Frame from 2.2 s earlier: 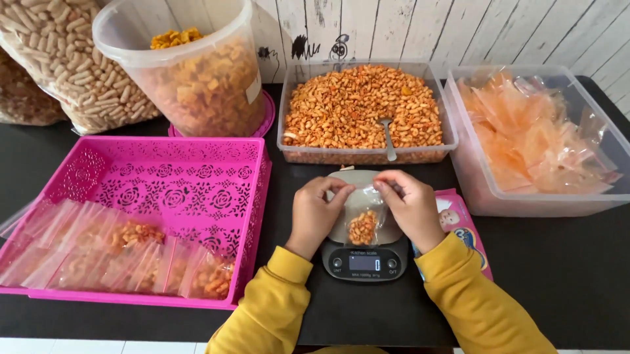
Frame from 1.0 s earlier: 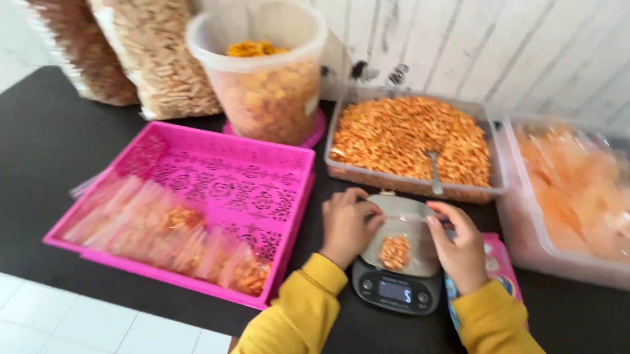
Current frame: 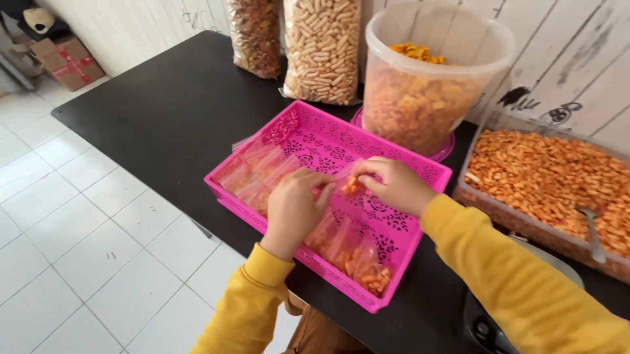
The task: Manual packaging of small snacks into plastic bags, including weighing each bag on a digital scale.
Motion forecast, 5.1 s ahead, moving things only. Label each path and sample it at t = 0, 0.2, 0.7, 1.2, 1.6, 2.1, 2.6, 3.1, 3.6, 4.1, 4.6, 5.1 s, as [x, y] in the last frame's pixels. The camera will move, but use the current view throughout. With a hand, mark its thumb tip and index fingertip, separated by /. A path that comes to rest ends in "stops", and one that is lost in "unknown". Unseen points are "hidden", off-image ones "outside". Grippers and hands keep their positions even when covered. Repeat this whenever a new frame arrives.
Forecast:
small zip bag of orange puffed snacks: [348, 183] [320, 197] [314, 197] stops
left hand: [333, 189]/[333, 185] [304, 192]/[300, 187] [306, 185]/[296, 168] [497, 204]/[481, 184] outside outside outside outside outside outside outside outside
right hand: [360, 177]/[352, 176] [328, 195]/[327, 189] [327, 203]/[321, 195] [515, 226]/[515, 221] outside outside outside outside outside outside outside outside

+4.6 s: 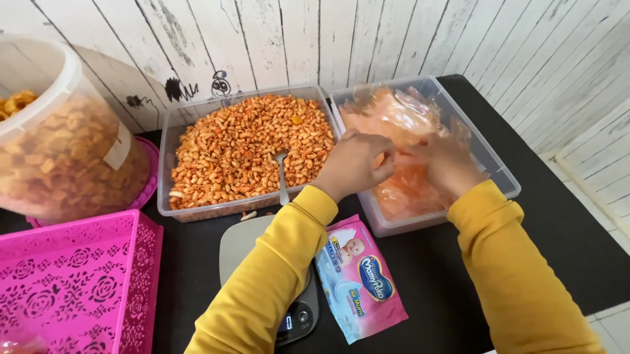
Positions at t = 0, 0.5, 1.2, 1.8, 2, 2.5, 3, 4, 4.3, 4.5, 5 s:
small zip bag for snacks: [399, 153] [381, 136] [256, 138] [233, 148] [214, 147] [210, 147] [211, 146] [227, 148] [215, 145] stops
metal spoon: [282, 176] [282, 176] [282, 176] [282, 176] [281, 178] [279, 166] [282, 128] [273, 116] [266, 110] [282, 124] [282, 132]
left hand: [392, 163]/[391, 158] [354, 123]/[359, 132] [259, 145]/[248, 147] [251, 162]/[235, 131] [240, 150]/[217, 127] [232, 145]/[210, 124] [234, 147]/[211, 126] [252, 160]/[225, 127] [240, 150]/[213, 125] stops
right hand: [417, 156]/[414, 149] [413, 132]/[412, 119] [279, 143]/[271, 136] [255, 141]/[243, 134] [285, 167]/[272, 174] [271, 171]/[263, 163] [282, 112]/[282, 122] [275, 98]/[274, 109] [276, 99]/[272, 104] [288, 112]/[285, 117] [283, 122]/[278, 129]

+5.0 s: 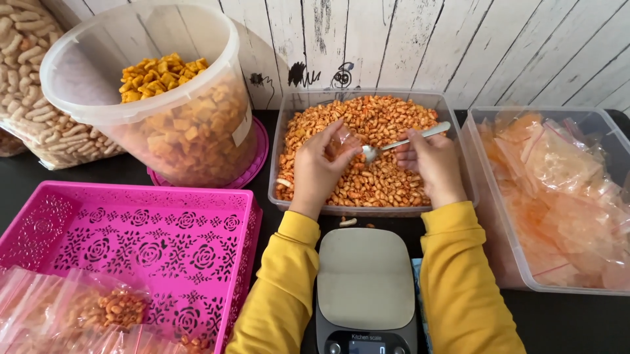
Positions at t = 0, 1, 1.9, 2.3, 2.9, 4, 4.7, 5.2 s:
small zip bag for snacks: [342, 144] [344, 144] [344, 145] [347, 148] [341, 148] [366, 293] [366, 290] [366, 282]
metal spoon: [404, 142] [407, 139] [417, 135] [411, 122] [401, 189] [390, 197] stops
left hand: [362, 152]/[340, 121] [366, 157]/[343, 121] [367, 155]/[343, 120] [368, 162]/[346, 120] [331, 132]/[338, 108] [348, 260]/[334, 239] [335, 252]/[325, 237] [356, 256]/[355, 243]
right hand: [412, 131]/[402, 138] [420, 128]/[414, 133] [434, 121]/[421, 130] [431, 102]/[416, 115] [387, 190]/[389, 178] [389, 265]/[393, 243] [423, 254]/[422, 239] [403, 260]/[401, 243]

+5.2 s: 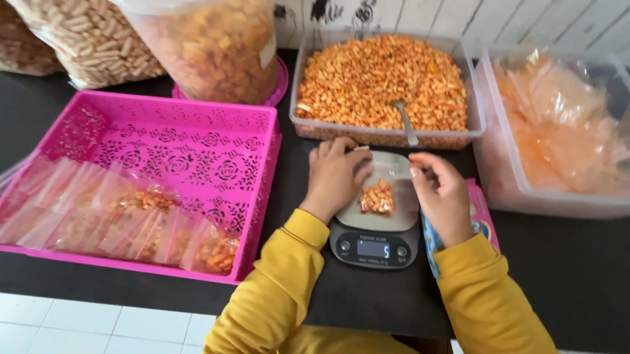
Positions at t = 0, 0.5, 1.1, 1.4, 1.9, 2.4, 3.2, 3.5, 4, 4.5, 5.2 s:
small zip bag for snacks: [377, 192] [355, 178] [159, 188] [149, 200] [159, 198] stops
small clear zip bag: hidden hidden hidden hidden hidden hidden hidden hidden [563, 127] [470, 94] [388, 72]
left hand: [369, 171]/[368, 161] [356, 192]/[351, 166] [140, 193]/[137, 190] [122, 202]/[114, 190] [123, 181]/[104, 165] [389, 134]/[370, 118] [520, 169]/[525, 165] [551, 153]/[564, 134] [554, 123]/[552, 118] [476, 102]/[475, 84] [383, 79]/[380, 76]
right hand: [412, 171]/[411, 155] [376, 184]/[371, 183] [167, 176]/[162, 178] [170, 196]/[167, 177] [178, 188]/[171, 181] [413, 148]/[414, 144] [580, 154]/[577, 146] [596, 145]/[594, 139] [583, 152]/[586, 150] [575, 109]/[564, 96] [401, 77]/[403, 48]

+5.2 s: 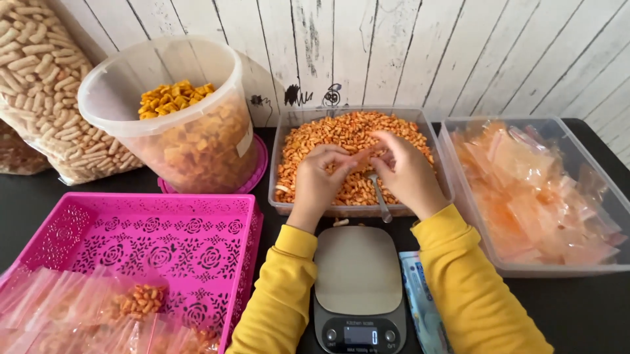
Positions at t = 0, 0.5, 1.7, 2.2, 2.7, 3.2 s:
small clear zip bag: [360, 157] [345, 153] [330, 152] [331, 151] [333, 152] [337, 161]
metal spoon: [379, 197] [379, 197] [370, 194] [381, 155] [400, 145] [371, 145]
left hand: [356, 164]/[353, 161] [353, 162]/[339, 158] [352, 161]/[335, 133] [355, 163]/[335, 133] [352, 164]/[334, 132] [359, 174]/[345, 137]
right hand: [372, 161]/[371, 137] [354, 156]/[347, 151] [372, 187]/[367, 183] [382, 150]/[378, 154] [413, 135]/[404, 141] [373, 138]/[370, 142]

